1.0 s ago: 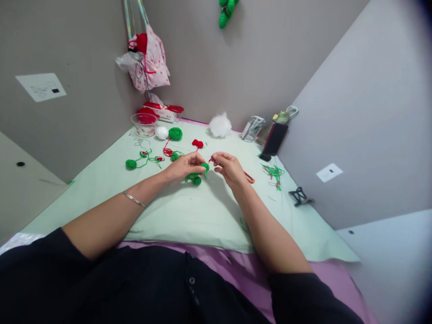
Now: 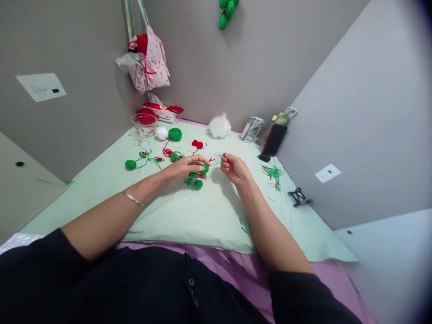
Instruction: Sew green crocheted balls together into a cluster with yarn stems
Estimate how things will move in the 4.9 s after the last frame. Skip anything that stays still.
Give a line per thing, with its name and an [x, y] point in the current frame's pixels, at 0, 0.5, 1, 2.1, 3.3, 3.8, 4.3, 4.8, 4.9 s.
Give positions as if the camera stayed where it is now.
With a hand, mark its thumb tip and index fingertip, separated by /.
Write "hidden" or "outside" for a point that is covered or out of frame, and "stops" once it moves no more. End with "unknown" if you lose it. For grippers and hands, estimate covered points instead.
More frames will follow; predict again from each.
orange thread snips: [244, 175] [242, 174] [240, 173] [209, 165] hidden hidden hidden hidden hidden
green crocheted ball with yarn tail: [175, 157] [175, 157] [175, 157] [175, 157] [175, 157] [175, 157] [175, 154] [183, 163] [189, 170]
left hand: [207, 169]/[209, 166] [201, 159]/[206, 157] [203, 167]/[206, 153] [205, 171]/[208, 154] [171, 136]/[170, 123] [177, 149]/[177, 150] [183, 156]/[181, 154] [194, 151]/[187, 151] [200, 156]/[191, 157]
right hand: [222, 153]/[227, 157] [231, 157]/[229, 159] [239, 171]/[239, 169] [208, 164]/[207, 167] [220, 168]/[217, 168] [216, 164]/[213, 162] [214, 163]/[211, 162] [208, 163]/[207, 162] [203, 165]/[203, 165]

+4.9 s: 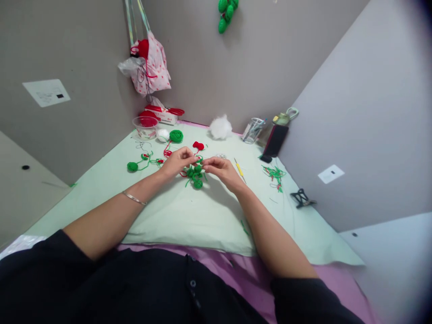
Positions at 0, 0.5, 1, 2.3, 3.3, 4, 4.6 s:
green crocheted ball with yarn tail: [190, 172] [190, 174] [179, 167] [187, 175] hidden hidden hidden
left hand: [201, 157]/[192, 159] [201, 159]/[197, 163] [188, 152]/[187, 149] [204, 159]/[205, 163] [198, 165]/[210, 157] [196, 168]/[209, 158] [196, 168]/[207, 160]
right hand: [204, 167]/[204, 167] [209, 161]/[210, 162] [211, 159]/[212, 160] [214, 156]/[216, 155] [206, 161]/[203, 164] stops

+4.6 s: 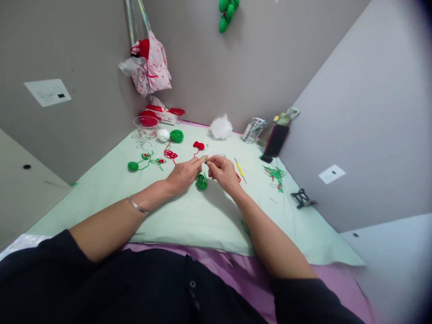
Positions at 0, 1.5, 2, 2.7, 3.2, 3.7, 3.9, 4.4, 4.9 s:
sewing needle: [205, 160] [206, 159] [204, 161] [203, 162] [205, 161] [206, 160] [207, 159] [211, 158] [218, 154]
left hand: [196, 168]/[208, 160] [197, 166]/[210, 157] [197, 167]/[209, 159] [202, 160]/[201, 161] [198, 160]/[196, 161] [196, 155]/[195, 154] [201, 165]/[203, 152] [207, 170]/[206, 162] [202, 162]/[202, 158]
right hand: [207, 163]/[205, 166] [208, 163]/[206, 166] [207, 163]/[205, 167] [204, 165]/[202, 166] [208, 164]/[205, 164] [207, 162]/[205, 164] [208, 162]/[207, 164] [212, 157]/[213, 160] [220, 153]/[223, 154]

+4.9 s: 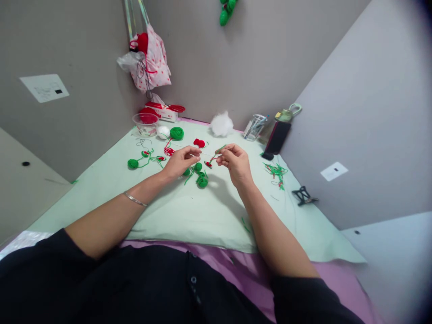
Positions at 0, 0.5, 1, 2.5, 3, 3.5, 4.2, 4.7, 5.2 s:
green crocheted ball cluster: [201, 177] [201, 176] [201, 162] [205, 163] [205, 162] [201, 169] stops
left hand: [202, 159]/[202, 155] [196, 172]/[203, 168] [205, 162]/[201, 155] [206, 168]/[213, 161] [206, 160]/[209, 160] [206, 165]/[208, 156] [206, 158]/[207, 165] stops
right hand: [220, 151]/[223, 152] [222, 147]/[223, 150] [213, 154]/[214, 153] [224, 148]/[225, 149] [226, 146]/[227, 148] [204, 163]/[201, 159] [209, 155]/[211, 156] [209, 155]/[210, 157] [214, 153]/[214, 155]

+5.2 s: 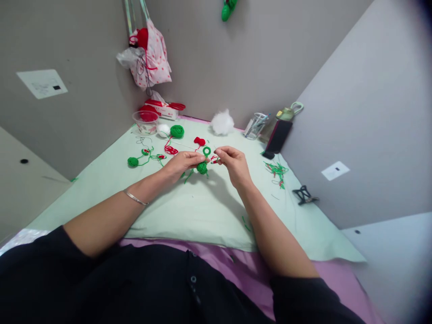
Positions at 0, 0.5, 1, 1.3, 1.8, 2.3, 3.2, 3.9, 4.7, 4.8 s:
green crocheted ball cluster: [203, 166] [202, 165] [202, 166] [202, 165] [201, 164] [203, 164] [205, 173] [203, 178] stops
sewing needle: [214, 152] [212, 156] [210, 157] [210, 156] [209, 157] [208, 157] hidden hidden [224, 150] [224, 149]
left hand: [208, 158]/[208, 162] [207, 158]/[208, 162] [207, 158]/[208, 162] [206, 158]/[209, 161] [206, 157]/[205, 162] [207, 156]/[202, 160] [208, 166]/[206, 167] [209, 166]/[206, 169] [210, 171]/[205, 172] [212, 167]/[206, 172]
right hand: [215, 151]/[215, 153] [213, 152]/[216, 153] [211, 153]/[214, 155] [210, 154]/[214, 156] [209, 156]/[213, 158] [210, 154]/[211, 157] [206, 160]/[204, 160] [206, 162]/[207, 162] [223, 147]/[223, 149] [225, 146]/[225, 148]

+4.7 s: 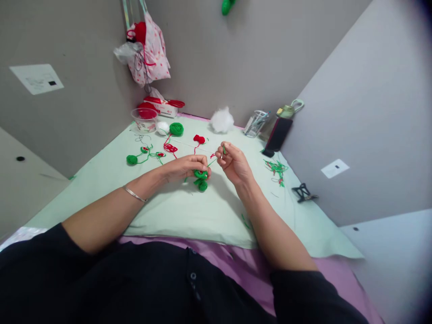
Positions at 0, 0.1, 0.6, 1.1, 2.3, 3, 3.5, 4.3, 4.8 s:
green crocheted ball cluster: [201, 179] [201, 178] [202, 165] [200, 169] [204, 163] stops
left hand: [209, 169]/[204, 170] [211, 165]/[205, 169] [207, 164]/[205, 155] [205, 163]/[206, 154] [208, 162]/[209, 155] [207, 164]/[210, 153] [207, 164]/[208, 151] [207, 159]/[207, 152] [207, 157]/[206, 151]

